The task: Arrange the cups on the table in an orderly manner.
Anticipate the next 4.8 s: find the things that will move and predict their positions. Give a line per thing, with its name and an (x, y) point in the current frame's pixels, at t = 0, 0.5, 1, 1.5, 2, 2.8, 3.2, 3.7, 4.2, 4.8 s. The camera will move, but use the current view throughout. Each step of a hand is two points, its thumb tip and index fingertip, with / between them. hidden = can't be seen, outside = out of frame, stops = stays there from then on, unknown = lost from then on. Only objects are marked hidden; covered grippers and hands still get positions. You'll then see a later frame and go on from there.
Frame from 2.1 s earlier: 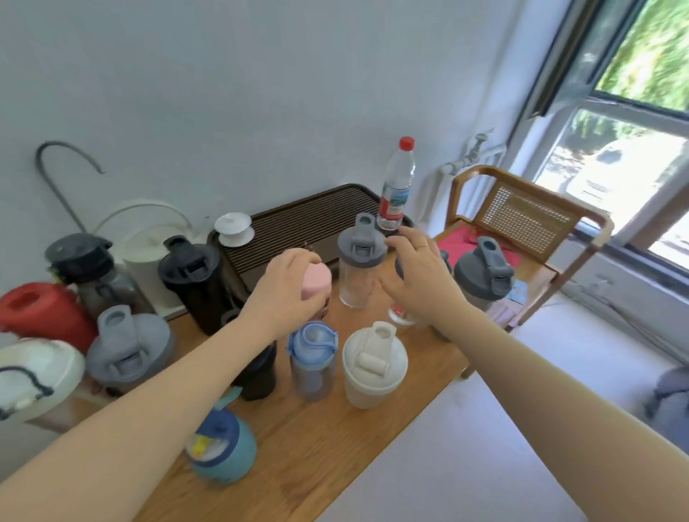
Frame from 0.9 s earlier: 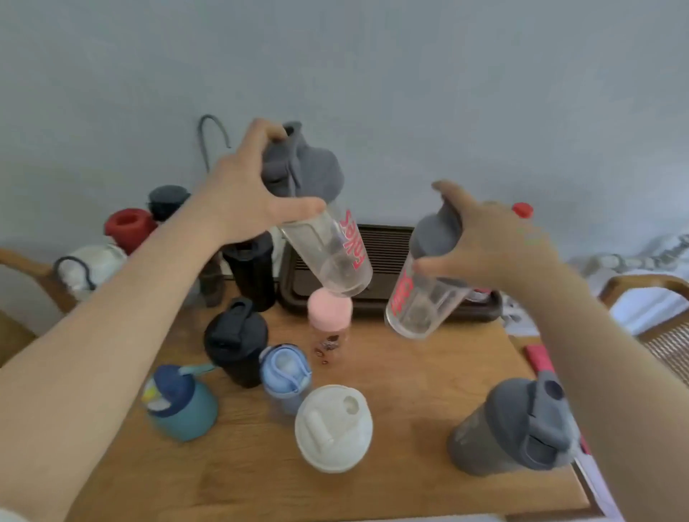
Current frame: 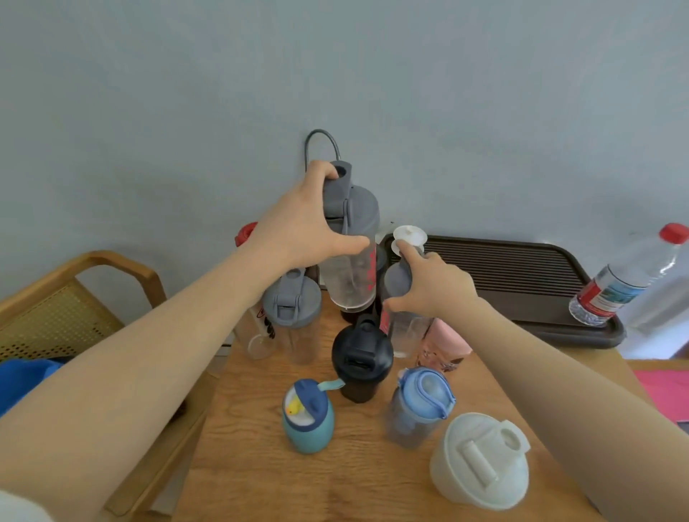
clear shaker with gray lid and red print: (350, 242) (341, 252) (344, 265) (353, 312) (360, 315) (347, 312) stops
clear shaker with gray lid and red print: (402, 307) (413, 313) (413, 313) (413, 313) (407, 323) (409, 313) stops
smoky shaker with gray lid: (296, 314) (296, 314) (296, 314) (296, 314) (296, 314) (296, 314) (282, 315) (281, 319) (293, 318) (293, 318)
small black shaker: (362, 361) (357, 361) (351, 370) (356, 393) (361, 395) stops
clear bottle with white lid and navy loop: (254, 328) (254, 328) (254, 328) (254, 328) (254, 328) (254, 328) (236, 305) (244, 295) (242, 285) (242, 285)
left hand: (368, 239)/(340, 177) (354, 256)/(329, 192) (360, 280)/(336, 211) (367, 324)/(345, 268) (362, 333)/(356, 275) (305, 302)/(288, 240) (246, 307)/(224, 261) (249, 300)/(224, 256) (282, 328)/(271, 274) (611, 470)/(623, 425)
right hand: (384, 305)/(396, 242) (349, 340)/(359, 319) (356, 395)/(347, 326) (362, 422)/(354, 350) (405, 344)/(400, 272) (341, 318)/(350, 262) (269, 325)/(286, 257) (269, 332)/(282, 267) (338, 339)/(344, 307) (657, 435)/outside

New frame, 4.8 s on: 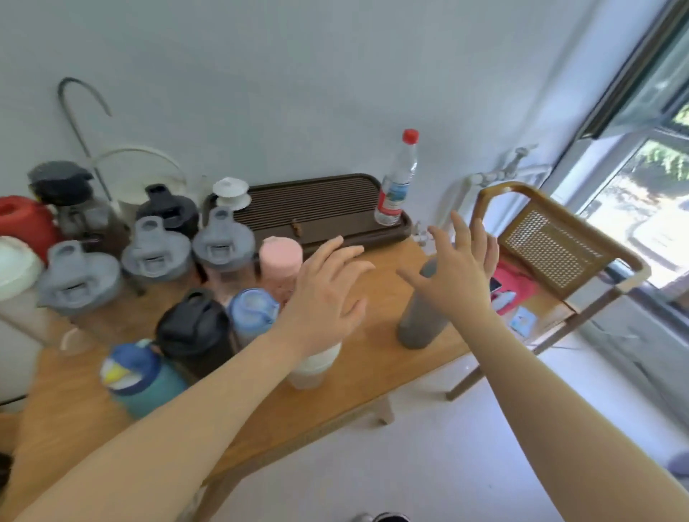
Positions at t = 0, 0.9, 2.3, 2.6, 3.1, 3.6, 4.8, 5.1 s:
large dark gray shaker: (423, 312) (261, 295) (55, 354) (45, 352) (28, 363) stops
small black shaker: (196, 336) (196, 336) (196, 336) (196, 336) (196, 336) (211, 329) (210, 369) (210, 369)
clear bottle with light blue lid: (254, 317) (254, 317) (254, 317) (254, 317) (243, 328) (255, 282) (126, 345) (119, 344)
small teal cup with blue lid: (142, 381) (142, 381) (102, 395) (98, 429) (106, 423) (106, 423) (102, 433) (111, 430)
left hand: (366, 298)/(369, 266) (318, 306)/(243, 229) (34, 385)/outside (32, 380)/outside (167, 346)/(157, 306) (234, 346)/(198, 286) (137, 414)/(122, 365) (146, 428)/(138, 360)
right hand: (402, 270)/(432, 232) (300, 267)/(273, 171) (114, 395)/(109, 348) (119, 422)/(98, 377) (239, 331)/(252, 288) (253, 286)/(263, 238) (84, 361)/(136, 311) (89, 327)/(147, 329)

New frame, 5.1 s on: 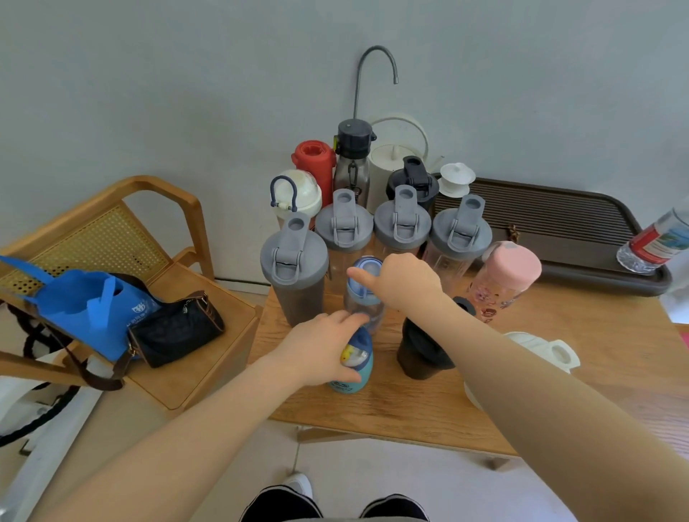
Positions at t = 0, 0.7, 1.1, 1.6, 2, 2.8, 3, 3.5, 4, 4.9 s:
pink-lidded bottle: (503, 279) (503, 279) (503, 279) (503, 279) (503, 279) (503, 279) (503, 279) (503, 279) (496, 271) (511, 256)
small black shaker: (428, 347) (427, 341) (446, 330) (442, 324) (462, 319) (449, 312) (439, 312) (436, 311) (415, 301) (415, 301)
small teal cup with blue lid: (353, 361) (374, 366) (397, 369) (410, 382) (413, 389) stops
white shaker cup: (530, 358) (530, 358) (530, 358) (530, 358) (530, 358) (508, 357) (497, 352) (472, 329) (479, 323) (471, 304)
left hand: (365, 370)/(369, 309) (386, 366)/(395, 312) (410, 369)/(417, 315) (421, 384)/(427, 329) (468, 368)/(464, 322) (468, 326)/(455, 262) (464, 316)/(439, 260) (466, 317)/(446, 256) (493, 345)/(510, 283) (472, 330)/(482, 271)
right hand: (351, 267)/(392, 288) (406, 352)/(415, 289) (432, 330)/(435, 287) (431, 328)/(422, 289) (487, 316)/(479, 280) (506, 370)/(498, 297) (493, 372)/(504, 293) (483, 343)/(483, 272) (496, 289)/(493, 232) (521, 262)/(509, 231)

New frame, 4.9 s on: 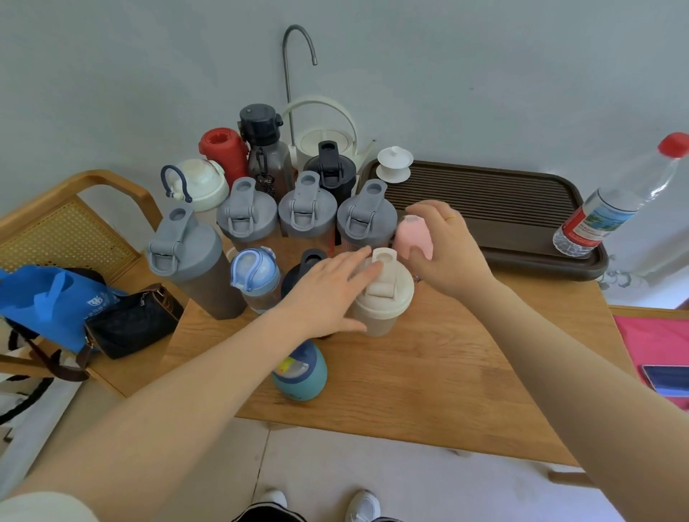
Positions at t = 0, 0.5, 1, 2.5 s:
small black shaker: (306, 278) (306, 278) (306, 278) (306, 291)
clear bottle with light blue lid: (257, 280) (257, 280) (257, 280) (267, 296)
small teal cup with blue lid: (300, 371) (278, 377) (312, 390) (425, 306)
left hand: (363, 319)/(376, 259) (253, 308)/(273, 273) (273, 321)/(294, 279) (258, 295)/(278, 244)
right hand: (405, 248)/(399, 216) (251, 378)/(270, 323) (314, 400)/(328, 353) (319, 314)/(306, 253)

